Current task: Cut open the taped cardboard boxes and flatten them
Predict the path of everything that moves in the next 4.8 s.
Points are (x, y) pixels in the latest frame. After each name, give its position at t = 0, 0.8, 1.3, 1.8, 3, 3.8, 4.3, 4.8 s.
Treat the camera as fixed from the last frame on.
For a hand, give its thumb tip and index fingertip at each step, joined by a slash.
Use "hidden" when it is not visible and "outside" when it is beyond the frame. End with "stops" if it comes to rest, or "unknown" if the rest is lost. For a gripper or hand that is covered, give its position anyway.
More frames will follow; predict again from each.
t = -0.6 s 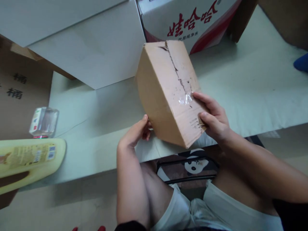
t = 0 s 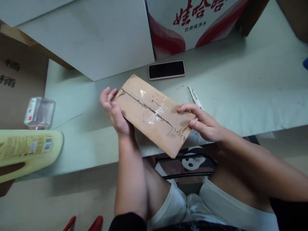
white utility knife: (196, 99) (196, 99) (205, 95) (218, 134) (189, 152) (188, 143) (195, 143) (191, 145)
left hand: (117, 102)/(113, 91) (123, 101)/(117, 98) (119, 101)/(116, 95) (124, 98)/(121, 96) stops
right hand: (187, 123)/(177, 112) (195, 104)/(197, 93) (201, 105)/(203, 96) (212, 154)/(197, 138) (183, 150)/(180, 150) (183, 138)/(180, 140) (191, 137)/(186, 139) (184, 139)/(181, 142)

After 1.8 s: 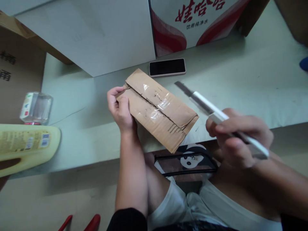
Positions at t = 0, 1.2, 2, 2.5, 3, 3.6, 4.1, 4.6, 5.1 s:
taped brown cardboard box: (158, 110) (158, 111) (157, 110) (157, 110) (157, 110) (160, 112) (161, 113) (168, 120) (169, 120)
white utility knife: (222, 119) (192, 142) (191, 133) (198, 133) (193, 135) (227, 151) (228, 151) (230, 152) (232, 152)
left hand: (124, 93)/(122, 91) (125, 93)/(122, 92) (127, 95)/(122, 92) (126, 95)/(122, 92) (127, 94)/(122, 92) (129, 94)/(126, 92) (119, 97)/(123, 92) (131, 99)/(132, 99) (135, 100)/(134, 97)
right hand: (214, 145)/(198, 131) (184, 143)/(181, 143) (184, 132)/(181, 134) (192, 131)/(188, 133) (185, 133)/(182, 135) (209, 141)/(205, 149) unknown

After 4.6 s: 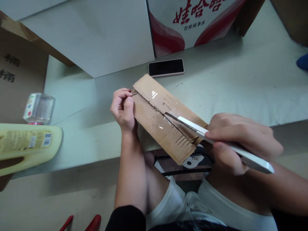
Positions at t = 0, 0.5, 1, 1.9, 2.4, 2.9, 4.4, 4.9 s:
white utility knife: (219, 144) (222, 145) (218, 142) (225, 145) (231, 145) hidden (229, 139) (224, 143)
left hand: (130, 98)/(131, 98) (134, 99)/(133, 96) (136, 100)/(134, 97) (136, 99)/(134, 96) (127, 99)/(134, 95) (129, 96)/(133, 98) stops

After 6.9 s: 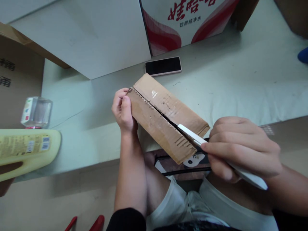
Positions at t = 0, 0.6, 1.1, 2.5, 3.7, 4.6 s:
white utility knife: (218, 154) (235, 127) (211, 120) (210, 123) (215, 126) (222, 127)
right hand: (207, 160)/(205, 159) (232, 123)/(230, 130) (214, 112)/(209, 117) (211, 115)/(206, 120) (215, 119)/(209, 122) (217, 120)/(213, 124)

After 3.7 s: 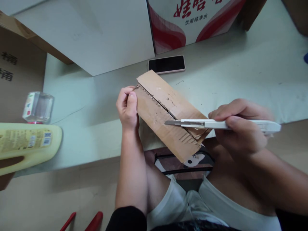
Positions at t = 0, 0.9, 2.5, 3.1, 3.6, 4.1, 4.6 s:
taped brown cardboard box: (170, 116) (170, 116) (141, 104) (144, 118) (175, 88) (177, 87) (165, 80)
white utility knife: (222, 124) (230, 126) (194, 95) (194, 95) hidden hidden hidden
right hand: (220, 118)/(214, 121) (223, 119)/(218, 124) (182, 119)/(175, 117) (192, 133)/(175, 100) (183, 126)/(181, 123) (183, 126)/(183, 125) (186, 105)/(195, 98)

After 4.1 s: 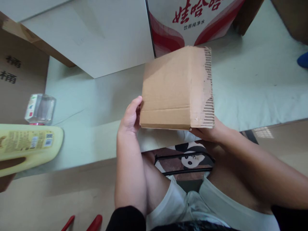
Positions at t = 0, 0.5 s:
taped brown cardboard box: (176, 89) (164, 82)
left hand: (140, 95)/(146, 101) (121, 91)/(128, 86)
right hand: (183, 126)/(182, 125) (185, 106)/(194, 99)

